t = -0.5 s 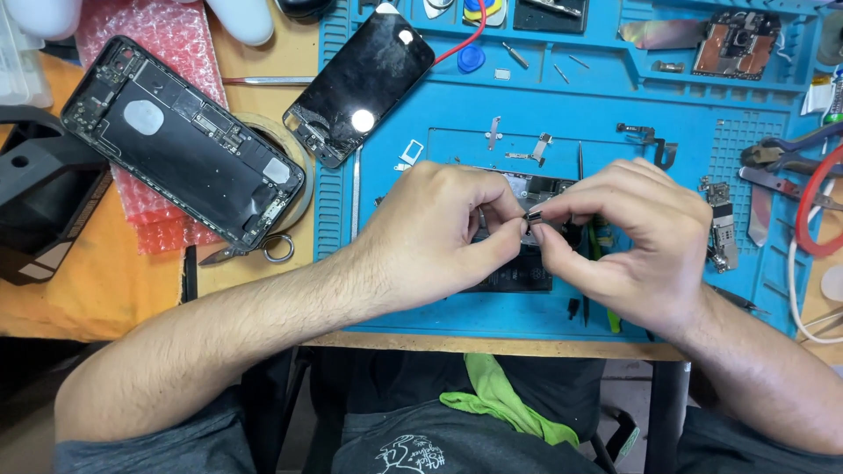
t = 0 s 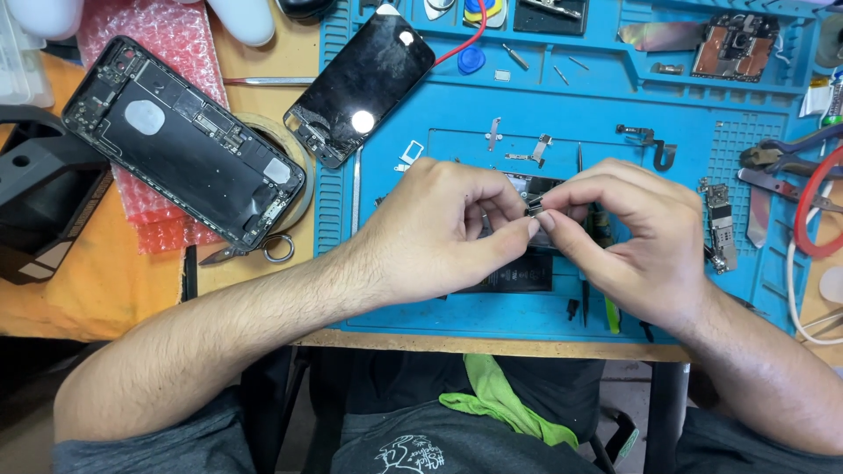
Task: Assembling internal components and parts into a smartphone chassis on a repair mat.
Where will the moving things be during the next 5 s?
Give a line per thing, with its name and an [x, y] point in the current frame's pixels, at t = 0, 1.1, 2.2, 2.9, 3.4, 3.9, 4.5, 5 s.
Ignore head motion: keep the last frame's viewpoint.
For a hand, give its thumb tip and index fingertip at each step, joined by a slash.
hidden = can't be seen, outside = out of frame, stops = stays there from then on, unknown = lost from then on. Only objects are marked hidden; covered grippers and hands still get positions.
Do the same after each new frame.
small black phone component: [532, 209] [525, 197] [450, 110] stops
tiny silver metal piece: hidden [540, 198] [577, 169] hidden hidden [581, 181] [557, 235] [555, 233]
left hand: [532, 226]/[519, 242] [525, 208]/[513, 227] [496, 160]/[493, 183] [522, 149]/[500, 170] [437, 111]/[451, 122] [514, 237]/[508, 165] [557, 237]/[554, 238] [551, 239]/[549, 234]
right hand: [540, 210]/[545, 209] [550, 195]/[554, 193] [591, 161]/[593, 169] [603, 166]/[603, 174] [596, 168]/[596, 179] [589, 177]/[591, 179] [557, 228]/[569, 224] [554, 230]/[567, 221]

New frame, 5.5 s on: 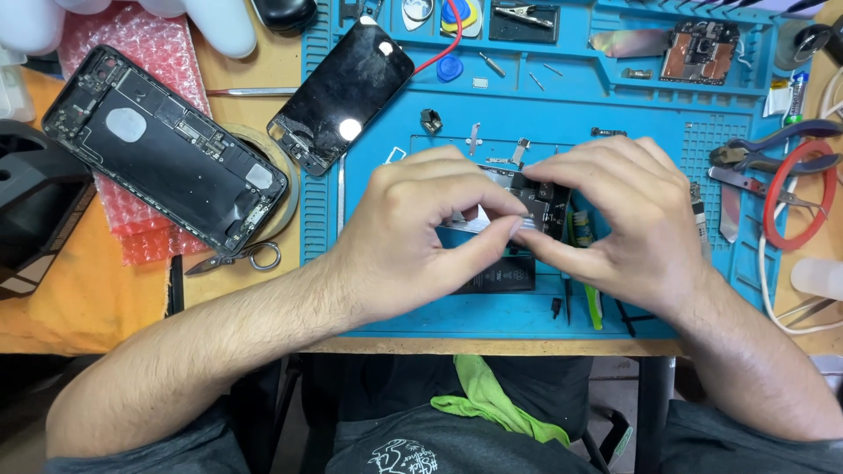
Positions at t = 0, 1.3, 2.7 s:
open silver phone chassis: [507, 201] [542, 209] [552, 224]
tiny silver metal piece: [527, 219] [508, 223] [521, 242]
left hand: [519, 216]/[517, 217] [500, 222]/[496, 209] [512, 237]/[513, 232]
right hand: [515, 227]/[530, 175] [519, 260]/[576, 182] [515, 295]/[546, 215]

